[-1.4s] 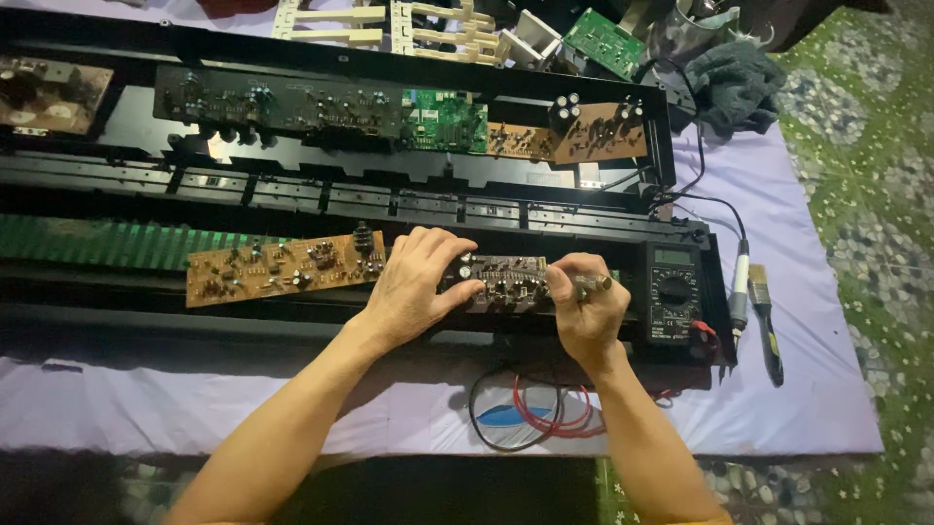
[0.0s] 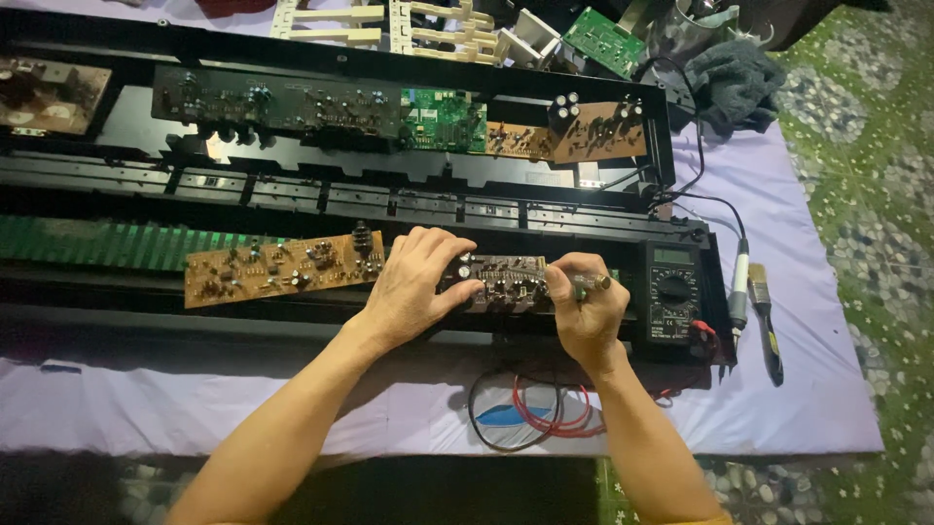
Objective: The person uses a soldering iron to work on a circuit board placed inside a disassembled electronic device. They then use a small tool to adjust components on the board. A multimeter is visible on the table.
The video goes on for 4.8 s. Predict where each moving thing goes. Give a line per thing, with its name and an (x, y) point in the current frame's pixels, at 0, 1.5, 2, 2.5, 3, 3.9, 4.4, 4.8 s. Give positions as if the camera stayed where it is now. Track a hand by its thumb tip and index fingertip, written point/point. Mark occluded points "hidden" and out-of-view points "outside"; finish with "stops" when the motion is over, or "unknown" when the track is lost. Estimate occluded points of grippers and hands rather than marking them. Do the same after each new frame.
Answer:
clear-handled screwdriver: (587, 286) (588, 275) (590, 277) (590, 276) (590, 278) (588, 278) (592, 277) (601, 273)
right hand: (553, 268)/(555, 269) (559, 261)/(559, 266) (557, 262)/(558, 267) (555, 264)/(557, 268) (557, 263)/(560, 266) (555, 264)/(558, 267) (561, 263)/(561, 268) (579, 258)/(574, 268)

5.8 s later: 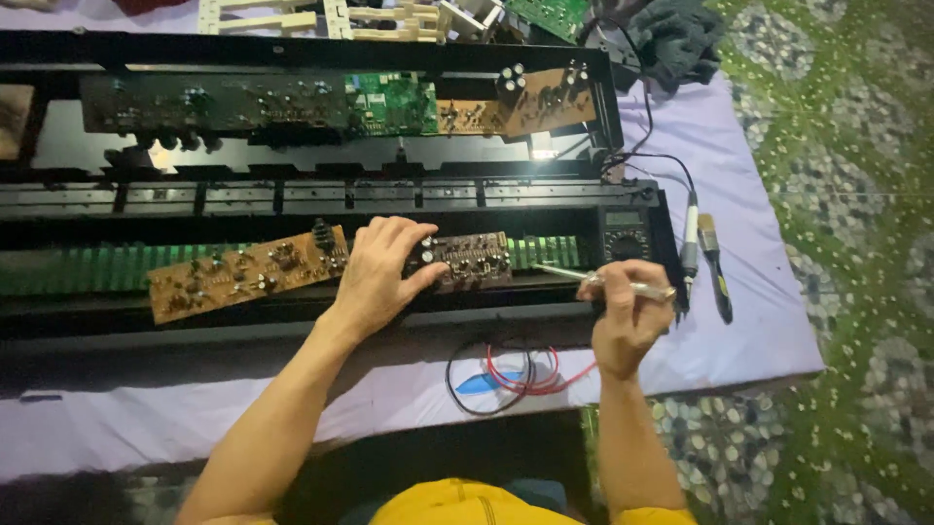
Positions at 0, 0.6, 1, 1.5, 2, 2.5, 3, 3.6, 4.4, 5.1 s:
clear-handled screwdriver: (601, 279) (545, 290) (526, 272) (533, 265) (507, 220) (446, 202) (439, 200) (412, 191) (389, 210) (382, 210)
long orange-brown circuit board: (250, 274) (250, 274) (250, 274) (250, 274) (250, 274) (251, 271) (249, 258) (253, 254) (245, 254) (243, 255)
small dark brown circuit board: (463, 261) (457, 269) (453, 268) (459, 263) (440, 258) stops
left hand: (444, 267)/(434, 229) (436, 272)/(423, 218) (424, 272)/(408, 228) (437, 254)/(433, 221) (365, 250)/(336, 205) (358, 289)/(353, 232) (352, 293)/(357, 242) (379, 256)/(371, 226) (367, 243)/(352, 223) (365, 242)/(353, 224)
right hand: (613, 265)/(609, 274) (541, 277)/(541, 282) (493, 262)/(498, 261) (503, 250)/(509, 249) (471, 220)/(477, 220) (418, 206)/(428, 204) (414, 203)/(425, 205) (394, 195)/(391, 155) (391, 169)/(397, 214) (369, 185)/(377, 201)

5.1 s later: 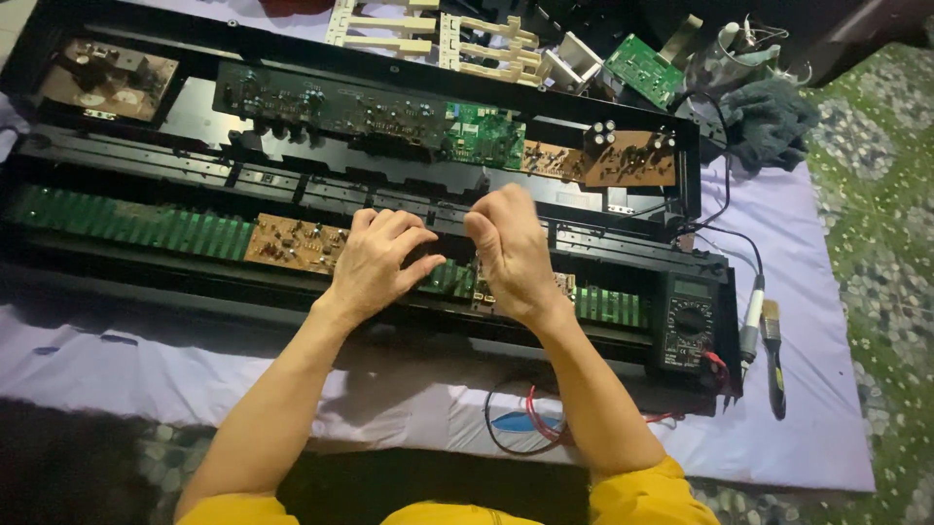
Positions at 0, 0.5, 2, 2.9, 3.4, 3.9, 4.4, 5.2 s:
right hand: (474, 212)/(470, 226) (473, 216)/(483, 217) (469, 228)/(465, 209) (488, 222)/(476, 200) (490, 221)/(468, 212) (494, 230)/(472, 211) (477, 223)/(476, 209) (492, 227)/(484, 203)

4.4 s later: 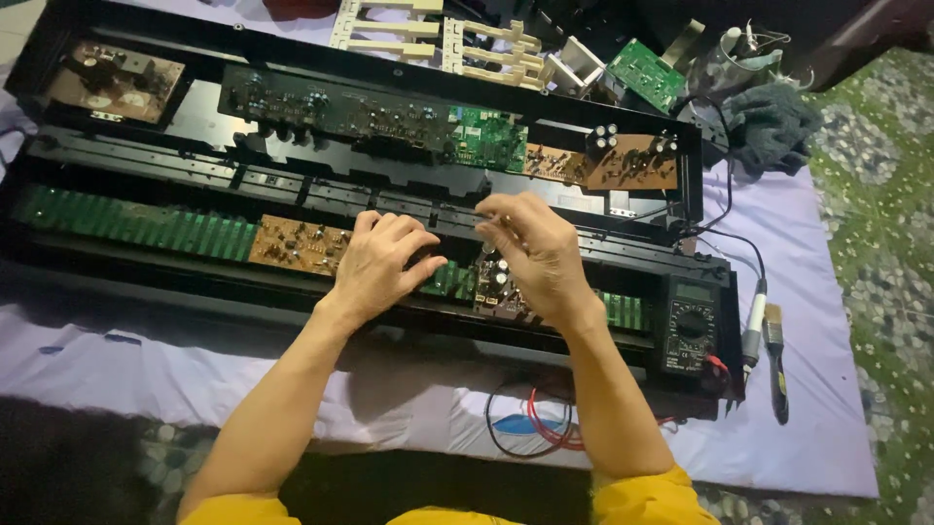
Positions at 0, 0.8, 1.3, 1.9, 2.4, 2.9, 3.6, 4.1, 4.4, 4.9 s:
clear-handled screwdriver: (489, 241) (491, 239) (488, 245) (488, 244) (489, 244) (487, 245) (489, 247) (468, 254) (462, 250) (459, 249)
right hand: (479, 227)/(478, 212) (494, 230)/(487, 207) (486, 235)/(473, 218) (485, 234)/(472, 217) (486, 231)/(480, 219) (482, 226)/(488, 230) (496, 227)/(499, 228) (474, 241)/(471, 235) stops

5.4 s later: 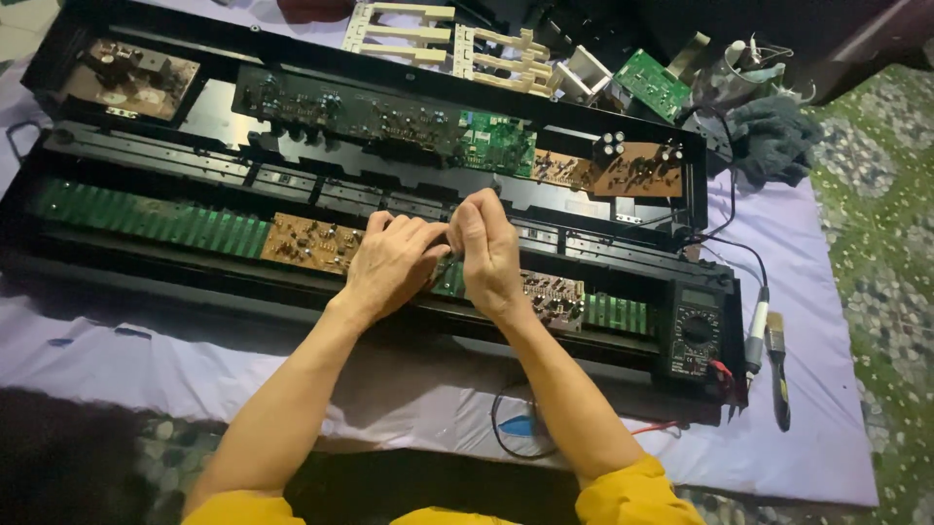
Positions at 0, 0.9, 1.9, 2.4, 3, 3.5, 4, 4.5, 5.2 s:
right hand: (468, 202)/(455, 230) (452, 223)/(453, 210) (469, 227)/(448, 212) (468, 229)/(449, 219) (476, 226)/(457, 215) (483, 224)/(462, 215) (484, 223)/(463, 214) (485, 226)/(461, 218) (464, 216)/(470, 215)

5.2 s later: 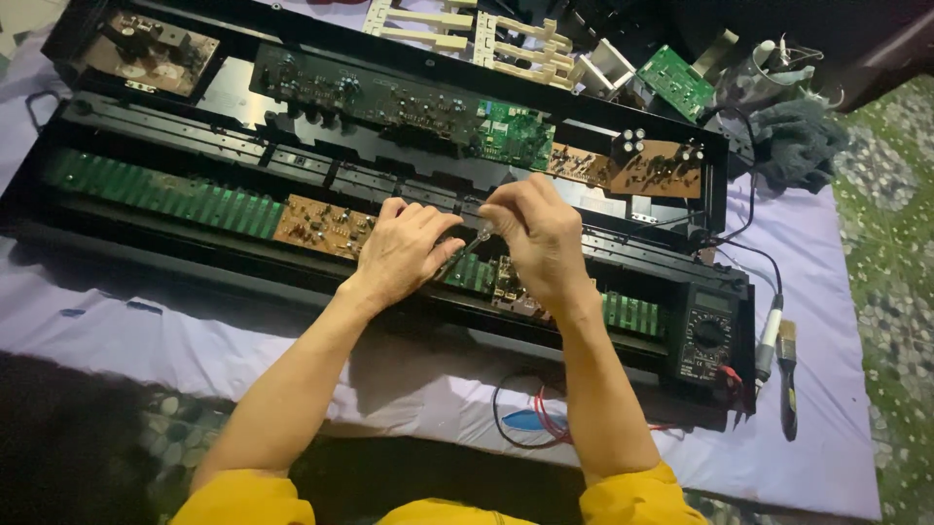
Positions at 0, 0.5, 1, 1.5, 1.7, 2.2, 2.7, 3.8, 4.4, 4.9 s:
clear-handled screwdriver: (483, 235) (480, 235) (520, 247) (514, 247) (515, 249) (510, 259) hidden hidden hidden (507, 267)
right hand: (482, 206)/(487, 205) (484, 210)/(476, 199) (517, 234)/(515, 225) (511, 235)/(509, 227) (509, 237)/(507, 229) (513, 250)/(497, 247) (528, 208)/(517, 257) (497, 227)/(475, 274) (533, 205)/(484, 249) (497, 269)/(484, 257)

